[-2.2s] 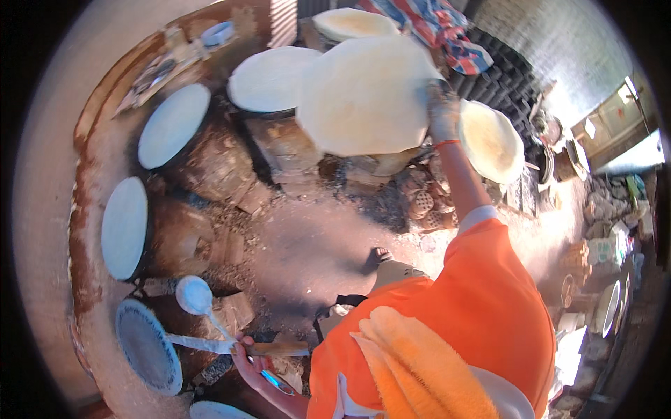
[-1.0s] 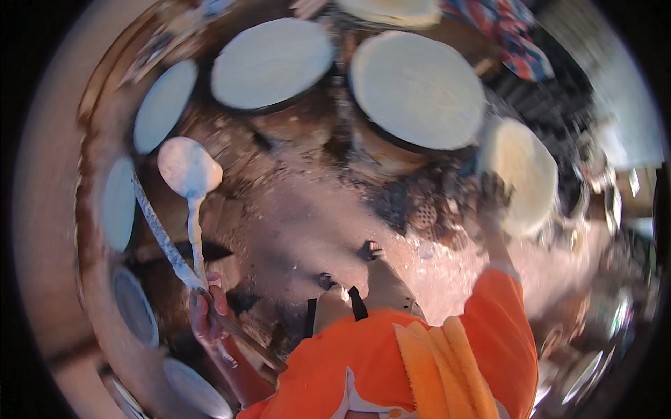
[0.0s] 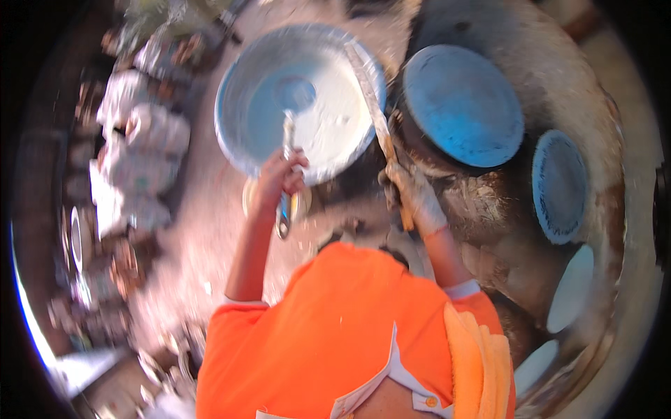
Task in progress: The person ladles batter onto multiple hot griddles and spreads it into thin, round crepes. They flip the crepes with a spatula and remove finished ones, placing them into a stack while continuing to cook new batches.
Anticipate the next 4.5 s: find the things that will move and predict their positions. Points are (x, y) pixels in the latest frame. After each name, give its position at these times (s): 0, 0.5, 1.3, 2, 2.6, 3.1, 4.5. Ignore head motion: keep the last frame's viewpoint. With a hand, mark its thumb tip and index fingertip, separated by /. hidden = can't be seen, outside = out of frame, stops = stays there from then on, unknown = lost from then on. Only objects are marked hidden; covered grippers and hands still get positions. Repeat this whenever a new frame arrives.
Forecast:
metal ladle: (288, 141) (301, 167) (206, 61) (220, 74) (486, 97) (474, 96) (417, 83)
long wooden-handled spatula: (382, 131) (348, 164) (310, 18) (316, 81) (493, 133) (510, 182) (473, 104)
left hand: (295, 156)/(299, 154) (312, 179)/(311, 183) (191, 65)/(212, 72) (220, 73)/(234, 72) (480, 103)/(479, 109) (450, 112)/(467, 97) (408, 113)/(411, 92)
right hand: (381, 183)/(379, 187) (354, 178)/(355, 183) (350, 53)/(329, 27) (351, 110)/(345, 89) (481, 176)/(484, 164) (500, 203)/(505, 196) (476, 134)/(476, 120)

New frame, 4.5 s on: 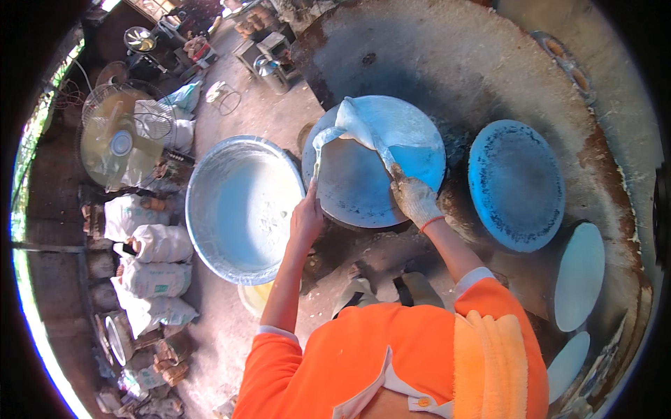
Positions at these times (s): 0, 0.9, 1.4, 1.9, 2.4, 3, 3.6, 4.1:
metal ladle: (317, 168) (301, 202) (336, 254) (235, 233) (219, 299) (261, 258) (274, 251) (309, 241)
long wooden-handled spatula: (384, 155) (378, 176) (402, 190) (351, 222) (356, 223) (400, 227) (416, 206) (422, 207)
left hand: (318, 200)/(315, 178) (299, 243)/(297, 218) (338, 294)/(333, 272) (249, 275)/(238, 248) (239, 333)/(226, 306) (274, 297)/(265, 269) (296, 289)/(281, 259) (319, 284)/(312, 246)
right hand: (396, 186)/(395, 169) (389, 205)/(384, 189) (404, 218)/(403, 203) (341, 244)/(339, 251) (354, 239)/(350, 245) (395, 259)/(391, 262) (423, 238)/(420, 249) (429, 247)/(433, 247)

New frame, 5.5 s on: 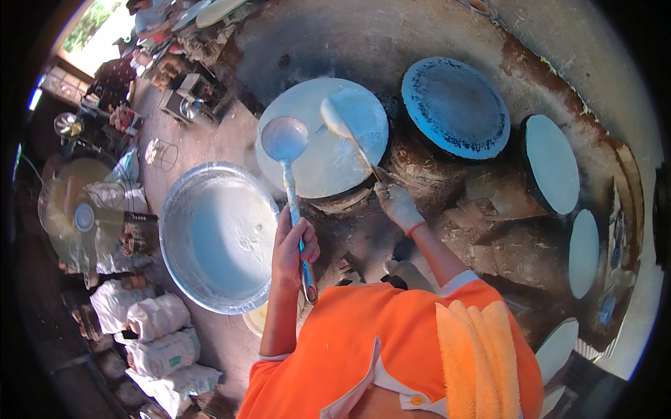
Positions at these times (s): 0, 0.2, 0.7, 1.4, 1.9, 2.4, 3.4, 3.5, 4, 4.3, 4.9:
metal ladle: (291, 196) (304, 185) (295, 151) (265, 187) (265, 262) (236, 252) (175, 264) (193, 230) (475, 112) (477, 106) (432, 57)
long wooden-handled spatula: (364, 155) (370, 139) (374, 153) (358, 154) (305, 188) (256, 224) (312, 153) (372, 149) (481, 155) (485, 148) (494, 128)
left hand: (304, 221)/(301, 202) (311, 203)/(311, 185) (298, 158)/(301, 160) (261, 219)/(277, 209) (269, 261)/(267, 265) (236, 263)/(238, 262) (178, 271)/(185, 267) (195, 239)/(205, 236) (467, 117)/(477, 130) (465, 121)/(459, 118) (429, 79)/(425, 75)
right hand: (381, 183)/(383, 190) (392, 164)/(388, 161) (391, 197)/(384, 198) (372, 187)/(378, 190) (331, 210)/(326, 196) (286, 231)/(266, 223) (352, 188)/(349, 178) (372, 200)/(375, 193) (474, 183)/(474, 175) (478, 177)/(476, 170) (490, 158)/(491, 153)

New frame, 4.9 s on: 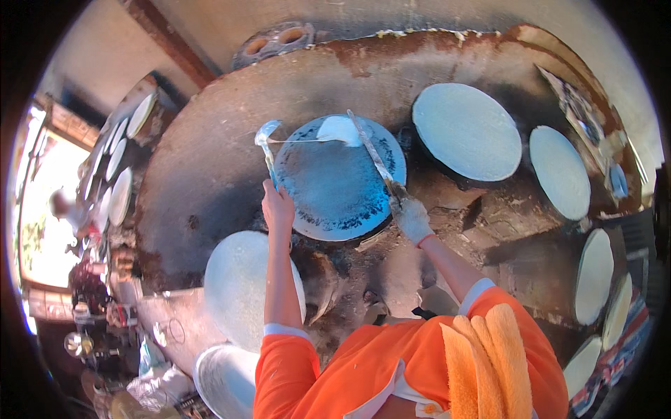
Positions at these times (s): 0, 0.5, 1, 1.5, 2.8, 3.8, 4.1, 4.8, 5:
metal ladle: (269, 162) (270, 232) (266, 232) (267, 209) (253, 261) (284, 346) (286, 336) (330, 297) (333, 291)
long wooden-handled spatula: (379, 164) (332, 173) (332, 182) (339, 183) (317, 236) (341, 249) (390, 235) (363, 232) (405, 203)
left hand: (283, 187)/(277, 185) (273, 246)/(277, 240) (276, 247)/(280, 239) (276, 219)/(279, 219) (273, 303)/(274, 292) (299, 376)/(302, 369) (300, 365)/(303, 356) (342, 322)/(345, 318) (344, 317)/(347, 313)
right hand: (395, 199)/(394, 189) (363, 192)/(367, 188) (370, 195)/(376, 198) (375, 196)/(376, 193) (338, 266)/(332, 266) (356, 277)/(356, 282) (397, 266)/(395, 277) (397, 252)/(397, 257) (432, 229)/(432, 232)

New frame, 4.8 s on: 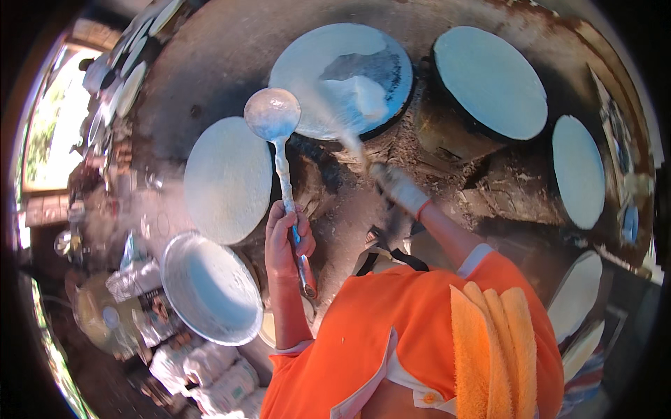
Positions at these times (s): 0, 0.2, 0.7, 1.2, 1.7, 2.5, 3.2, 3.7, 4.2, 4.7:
metal ladle: (285, 183) (291, 179) (331, 153) (332, 122) (263, 133) (272, 164) (296, 64) (307, 130) (164, 263) (139, 335)
long wooden-handled spatula: (352, 141) (403, 124) (404, 102) (377, 64) (380, 89) (373, 94) (355, 103) (373, 114) (391, 81) (337, 152)
left hand: (290, 214)/(295, 211) (295, 210)/(299, 207) (333, 180)/(338, 176) (328, 149)/(334, 146) (268, 158)/(275, 152) (271, 187)/(281, 179) (299, 74)/(299, 79) (318, 136)/(316, 140) (185, 290)/(184, 273) (165, 321)/(158, 321)
right hand: (382, 172)/(382, 179) (425, 159)/(424, 164) (433, 136)/(431, 148) (403, 101)/(408, 98) (409, 138)/(411, 135) (392, 126)/(392, 113) (400, 150)/(396, 136) (391, 144)/(388, 128) (415, 125)/(411, 119) (372, 180)/(380, 182)

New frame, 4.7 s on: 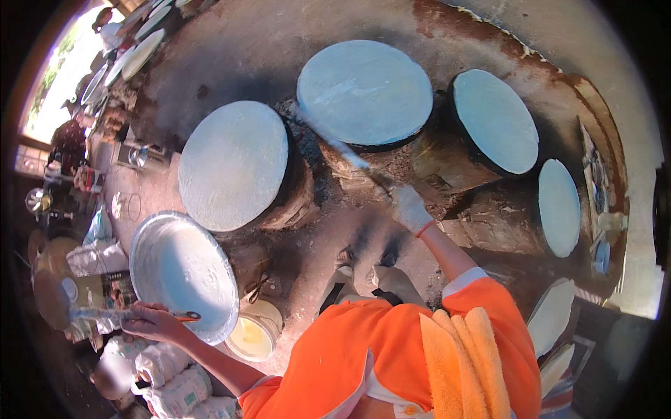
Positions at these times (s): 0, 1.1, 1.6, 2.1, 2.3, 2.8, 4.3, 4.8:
metal ladle: (103, 313) (441, 162) (438, 139) (420, 144) (451, 142) (426, 135) (556, 270) (562, 270)
long wooden-handled spatula: (351, 157) (513, 146) (423, 141) (409, 154) (437, 146) (466, 157) (553, 267) (558, 265)
left hand: (136, 301)/(127, 301) (442, 187)/(438, 182) (442, 163)/(439, 155) (423, 168)/(419, 162) (457, 170)/(451, 166) (435, 155)/(429, 151) (545, 284)/(545, 275) (551, 280)/(551, 273)
right hand: (381, 189)/(386, 193) (506, 170)/(508, 164) (465, 168)/(471, 146) (496, 175)/(494, 158) (512, 187)/(524, 169) (462, 186)/(456, 183) (510, 327)/(517, 327) (554, 357)/(557, 357)

